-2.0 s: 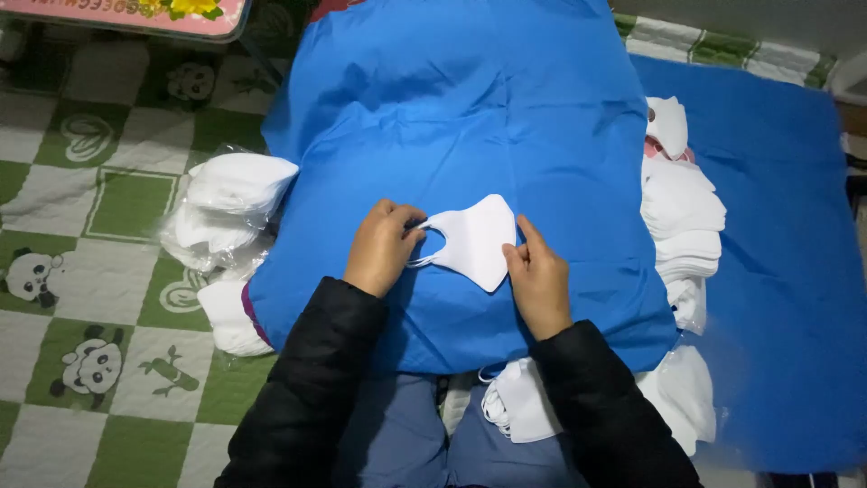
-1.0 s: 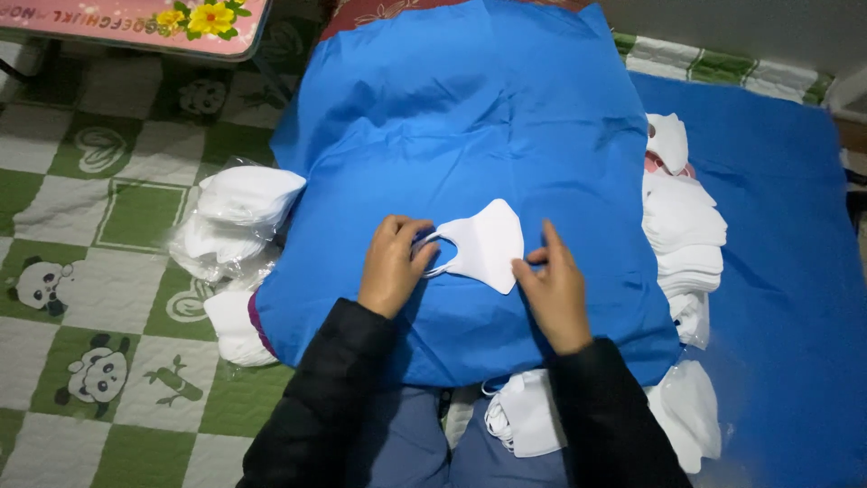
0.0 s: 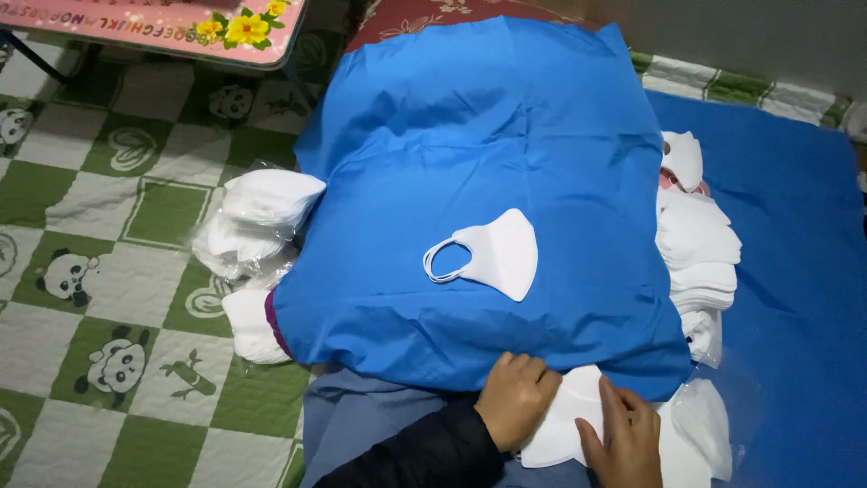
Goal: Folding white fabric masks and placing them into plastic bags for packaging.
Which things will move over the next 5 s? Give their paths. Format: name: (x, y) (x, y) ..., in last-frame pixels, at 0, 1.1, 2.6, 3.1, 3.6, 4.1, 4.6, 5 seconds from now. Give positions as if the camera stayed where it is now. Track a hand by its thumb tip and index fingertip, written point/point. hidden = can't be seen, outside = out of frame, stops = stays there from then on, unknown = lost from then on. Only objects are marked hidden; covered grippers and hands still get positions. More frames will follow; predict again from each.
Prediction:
white fabric mask: (566, 418) (570, 413) (533, 307) (508, 260) (497, 250) stops
left hand: (551, 387)/(552, 384) (547, 405)/(546, 397) (457, 292)/(460, 277) (443, 250)/(444, 229) (439, 254)/(438, 231) (436, 254)/(437, 236) (499, 340)/(503, 323) (541, 398)/(542, 388)
right hand: (580, 429)/(602, 388) (592, 433)/(592, 416) (574, 320)/(586, 293) (547, 260)/(553, 234) (537, 247)/(542, 224) (531, 249)/(536, 228) (583, 325)/(589, 299) (607, 392)/(611, 372)

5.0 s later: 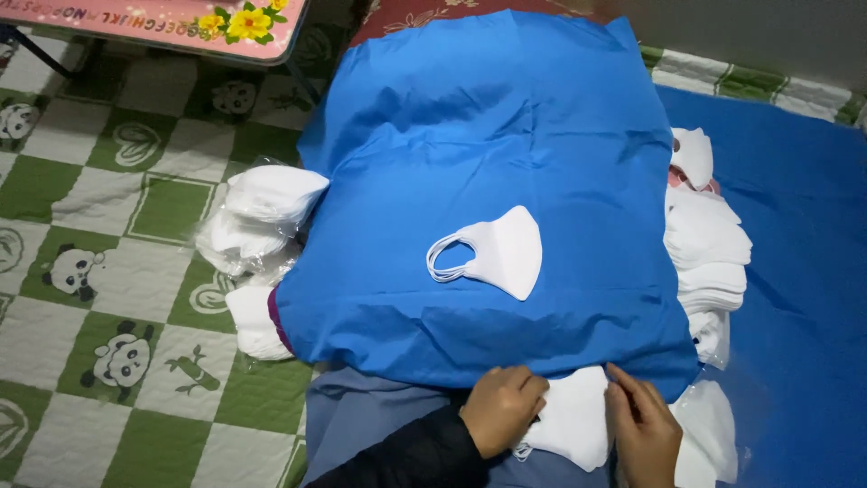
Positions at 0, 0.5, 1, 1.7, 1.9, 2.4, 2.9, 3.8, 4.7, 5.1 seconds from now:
white fabric mask: (572, 416) (562, 415) (546, 405) (552, 364) (544, 319) (517, 255) (505, 249) stops
left hand: (542, 400)/(543, 389) (534, 399)/(532, 393) (529, 399)/(528, 395) (503, 357)/(507, 331) (478, 300)/(484, 278) (448, 241)/(450, 228) (444, 249)/(446, 227) (454, 254)/(433, 215) (547, 412)/(553, 396) (547, 403)/(545, 402)
right hand: (609, 393)/(613, 374) (578, 414)/(594, 384) (578, 413)/(570, 385) (590, 372)/(599, 335) (581, 332)/(591, 293) (550, 261)/(560, 234) (542, 251)/(543, 225) (544, 262)/(549, 229) (592, 399)/(601, 373) (591, 398)/(597, 372)

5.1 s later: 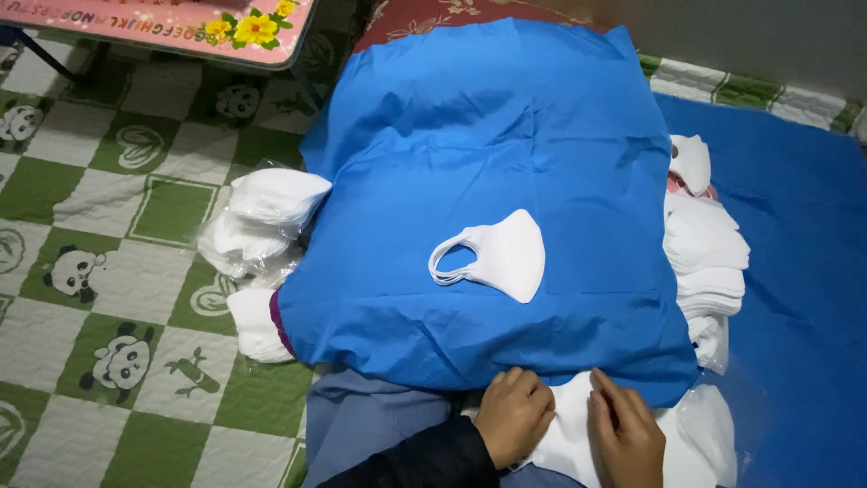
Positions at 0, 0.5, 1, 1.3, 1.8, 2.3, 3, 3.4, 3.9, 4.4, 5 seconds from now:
white fabric mask: (569, 426) (573, 422) (559, 408) (555, 393) (538, 299) (510, 253) stops
white fabric mask: hidden hidden hidden (566, 429) (566, 429) (566, 429) (566, 429) (566, 429) (566, 429) (566, 429) (577, 445)
left hand: (550, 408)/(547, 408) (547, 428)/(545, 421) (532, 408)/(530, 373) (517, 391)/(511, 389) (467, 293)/(471, 282) (449, 242)/(452, 224) (443, 256)/(447, 239) (452, 252)/(424, 216) (547, 430)/(555, 396) (545, 422)/(551, 398) (545, 414)/(545, 402)
right hand: (593, 403)/(600, 377) (589, 416)/(602, 375) (599, 412)/(593, 402) (601, 403)/(595, 388) (580, 323)/(590, 291) (549, 266)/(552, 238) (540, 267)/(534, 245) (555, 280)/(555, 256) (608, 407)/(612, 388) (598, 412)/(605, 388) (591, 418)/(606, 386)

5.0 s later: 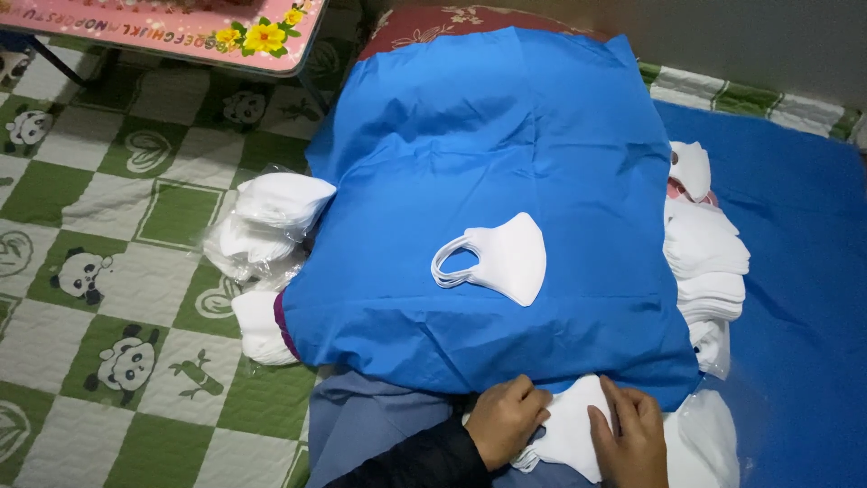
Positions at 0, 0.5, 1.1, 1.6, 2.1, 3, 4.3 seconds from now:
white fabric mask: (572, 427) (574, 424) (553, 380) (538, 297) (506, 254) (498, 258) (506, 257)
left hand: (545, 412)/(545, 401) (552, 426)/(547, 420) (518, 361)/(513, 357) (465, 288)/(468, 264) (451, 250)/(451, 228) (442, 257)/(446, 239) (547, 414)/(540, 422)
right hand: (592, 418)/(607, 387) (592, 419)/(612, 387) (587, 403)/(588, 381) (574, 326)/(582, 292) (544, 269)/(548, 242) (535, 272)/(533, 247) (593, 433)/(607, 402)

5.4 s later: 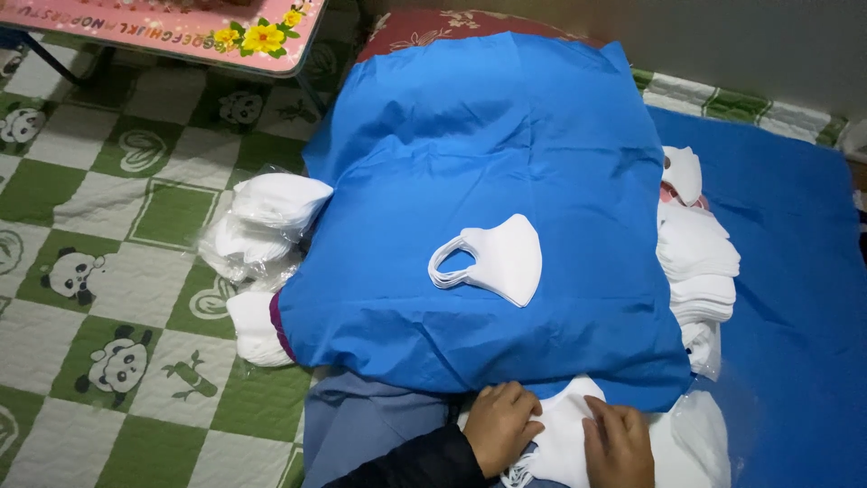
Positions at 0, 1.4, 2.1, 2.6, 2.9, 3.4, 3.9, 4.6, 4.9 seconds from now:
white fabric mask: (565, 434) (540, 315) (505, 257) (497, 258) (495, 258) (506, 261) stops
left hand: (538, 427)/(535, 416) (477, 284)/(481, 282) (448, 242)/(454, 227) (443, 251)/(448, 237) (447, 255)/(447, 237) (551, 439)/(553, 398) (544, 427)/(541, 424) (554, 428)/(554, 423) (553, 425)/(555, 414)
right hand: (587, 429)/(590, 407) (581, 328)/(591, 297) (543, 259)/(538, 233) (538, 260)/(532, 238) (534, 262)/(527, 241) (593, 405)/(603, 376) (599, 439)/(610, 413) (599, 440)/(607, 420) (598, 442)/(604, 419)

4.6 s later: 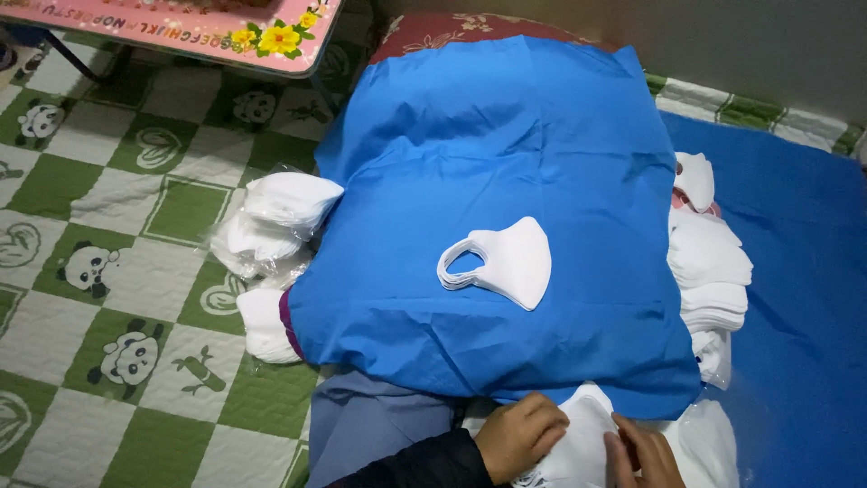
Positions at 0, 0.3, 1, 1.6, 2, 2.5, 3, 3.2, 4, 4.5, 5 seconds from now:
white fabric mask: (580, 438) (580, 438) (573, 441) (582, 447) (545, 347) (526, 260) (507, 256) (507, 257) (513, 260) stops
left hand: (562, 431)/(561, 426) (560, 428)/(562, 416) (560, 421)/(558, 419) (575, 428)/(567, 424) (537, 323)/(535, 317) (467, 251)/(474, 229) (453, 254)/(461, 233) (450, 258)/(458, 238) (549, 419)/(555, 399) (549, 442)/(556, 415) (549, 440)/(555, 410)
right hand: (607, 445)/(615, 424) (606, 447)/(612, 423) (592, 444)/(598, 425) (615, 452)/(620, 431) (572, 374)/(586, 334) (564, 268)/(567, 243) (549, 263)/(539, 246) (547, 266)/(536, 248) (632, 389)/(637, 364) (601, 455)/(621, 420) (600, 457)/(617, 422)

